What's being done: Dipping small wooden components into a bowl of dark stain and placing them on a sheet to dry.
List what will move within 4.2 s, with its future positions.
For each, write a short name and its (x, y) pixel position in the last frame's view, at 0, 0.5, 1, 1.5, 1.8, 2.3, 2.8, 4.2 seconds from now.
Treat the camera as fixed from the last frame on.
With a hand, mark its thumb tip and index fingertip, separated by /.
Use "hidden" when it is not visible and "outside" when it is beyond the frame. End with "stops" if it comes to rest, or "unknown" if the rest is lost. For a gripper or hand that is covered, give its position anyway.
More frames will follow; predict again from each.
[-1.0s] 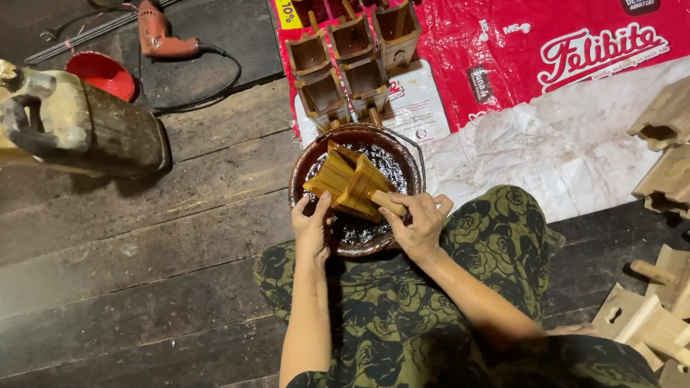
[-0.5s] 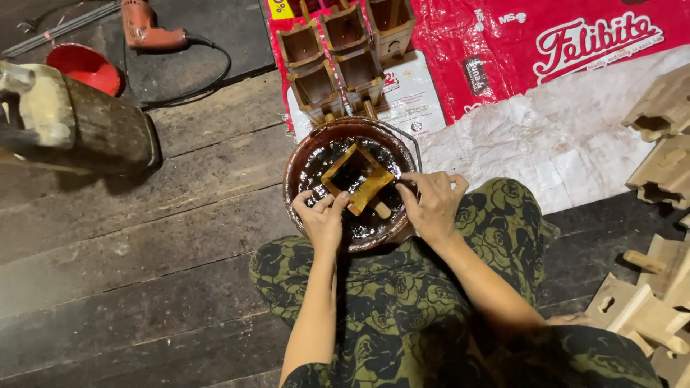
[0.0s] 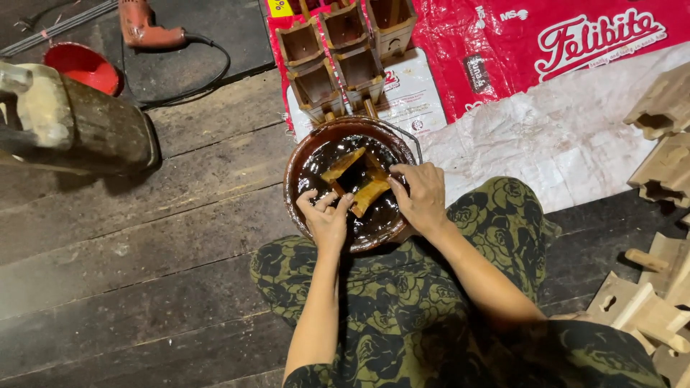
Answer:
left hand: (350, 198)/(318, 193) (348, 203)/(311, 197) (353, 215)/(314, 203) (346, 225)/(299, 201) (347, 213)/(315, 195) (360, 237)/(313, 208) (351, 220)/(317, 197) (351, 230)/(314, 204)
right hand: (390, 181)/(392, 171) (373, 169)/(385, 146) (382, 179)/(390, 160) (385, 185)/(402, 154) (381, 177)/(397, 157) (389, 190)/(409, 173) (375, 186)/(393, 173) (384, 203)/(394, 180)

